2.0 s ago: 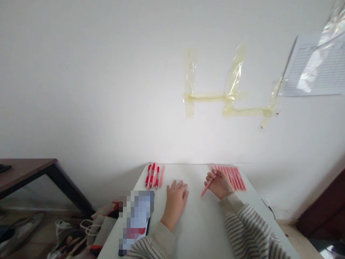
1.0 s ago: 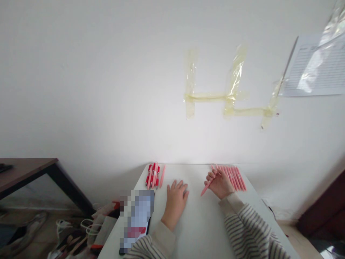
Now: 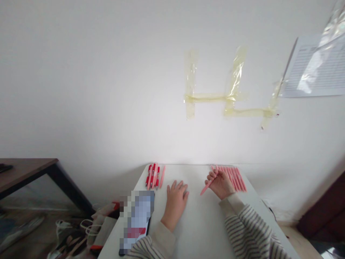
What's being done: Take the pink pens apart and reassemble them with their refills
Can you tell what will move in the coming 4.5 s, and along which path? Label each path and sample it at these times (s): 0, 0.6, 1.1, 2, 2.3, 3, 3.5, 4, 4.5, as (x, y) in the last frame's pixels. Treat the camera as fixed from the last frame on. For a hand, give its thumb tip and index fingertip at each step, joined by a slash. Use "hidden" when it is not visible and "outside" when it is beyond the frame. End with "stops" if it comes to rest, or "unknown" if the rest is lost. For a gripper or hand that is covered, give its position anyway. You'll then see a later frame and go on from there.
pink pen: (209, 183) (209, 183) (210, 181) (238, 177) (241, 178) stops
right hand: (216, 170)/(218, 174) (219, 167)/(216, 171) (210, 173)/(213, 169) (236, 169)/(237, 170) (239, 170)/(240, 172) (237, 170)/(239, 170) (238, 172)/(240, 172) (234, 169)/(236, 168) (202, 187)/(196, 182)

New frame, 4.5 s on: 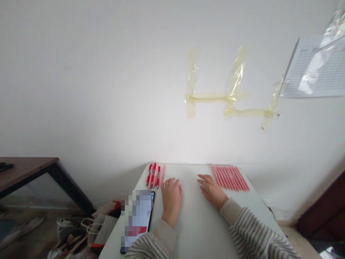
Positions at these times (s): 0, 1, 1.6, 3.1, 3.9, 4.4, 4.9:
pink pen with white refill: (163, 176) (171, 175) (191, 181) (193, 184) stops
left hand: (179, 186)/(179, 181) (168, 182)/(167, 181) (181, 184)/(183, 183) stops
right hand: (203, 186)/(196, 181) (201, 188)/(195, 184) (203, 184)/(199, 176) (203, 184)/(200, 182) (204, 183)/(203, 182) stops

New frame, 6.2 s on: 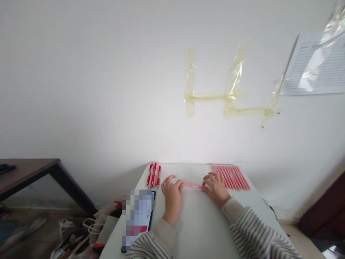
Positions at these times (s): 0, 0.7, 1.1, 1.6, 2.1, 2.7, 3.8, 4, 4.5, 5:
pink pen with white refill: (192, 186) (193, 188) (193, 187) (194, 188) (193, 187) (192, 186) (185, 178) (184, 178) (180, 179) (180, 179)
left hand: (181, 184)/(183, 184) (182, 188)/(185, 187) (182, 188)/(184, 188) (183, 189)/(185, 188) (182, 187)/(185, 186) (182, 186)/(184, 185) (176, 182)/(178, 180) (176, 182)/(177, 182) (176, 184)/(176, 187) (178, 184)/(176, 187)
right hand: (203, 187)/(202, 185) (203, 186)/(202, 184) (204, 186)/(203, 186) (204, 186)/(203, 188) (203, 186)/(202, 184) (207, 185)/(204, 184) (210, 179)/(210, 178) stops

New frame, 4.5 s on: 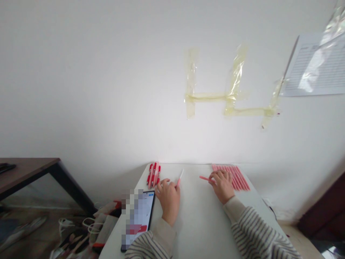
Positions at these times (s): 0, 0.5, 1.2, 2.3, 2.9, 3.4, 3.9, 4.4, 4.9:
pink pen barrel: (206, 179) (206, 180) (203, 182) (197, 188) (197, 189) (197, 188) (200, 185) (202, 183) (204, 182)
left hand: (176, 184)/(176, 187) (177, 184)/(175, 187) (185, 188)/(187, 186) (192, 192)/(192, 191) (192, 191)/(192, 191) (192, 191)/(192, 191) (187, 190)/(189, 189) (187, 188)/(188, 190) (187, 187)/(188, 190)
right hand: (210, 180)/(210, 179) (210, 180)/(209, 179) (208, 182)/(206, 181) (204, 185)/(200, 185) (202, 185)/(199, 186) (202, 187)/(200, 185) (206, 183)/(203, 184) (206, 183)/(204, 183) (205, 183)/(203, 180)

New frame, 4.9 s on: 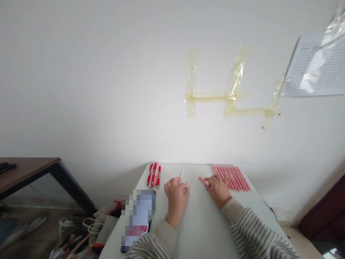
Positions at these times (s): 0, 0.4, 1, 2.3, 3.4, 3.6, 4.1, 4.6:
right hand: (205, 183)/(203, 180) (205, 183)/(205, 185) (209, 190)/(202, 187) (198, 185)/(198, 185) (200, 186)/(196, 188) stops

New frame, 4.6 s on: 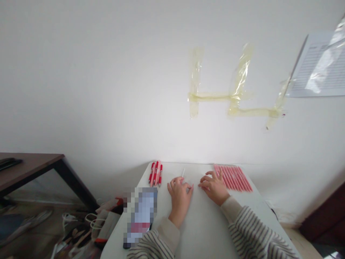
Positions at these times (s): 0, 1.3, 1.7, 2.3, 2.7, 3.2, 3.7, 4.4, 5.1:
left hand: (191, 187)/(191, 190) (195, 186)/(195, 188) (196, 186)/(196, 188) (197, 186)/(197, 188) (198, 188)/(198, 188) (197, 187)/(196, 188) (184, 186)/(183, 180) (179, 183)/(178, 182) (182, 181)/(182, 181)
right hand: (202, 186)/(198, 187) (209, 182)/(204, 181) (209, 182)/(205, 181) (209, 182)/(205, 180) (209, 182)/(205, 180) (209, 182)/(205, 180) (212, 181)/(206, 177) (212, 183)/(207, 178) (212, 180)/(207, 176)

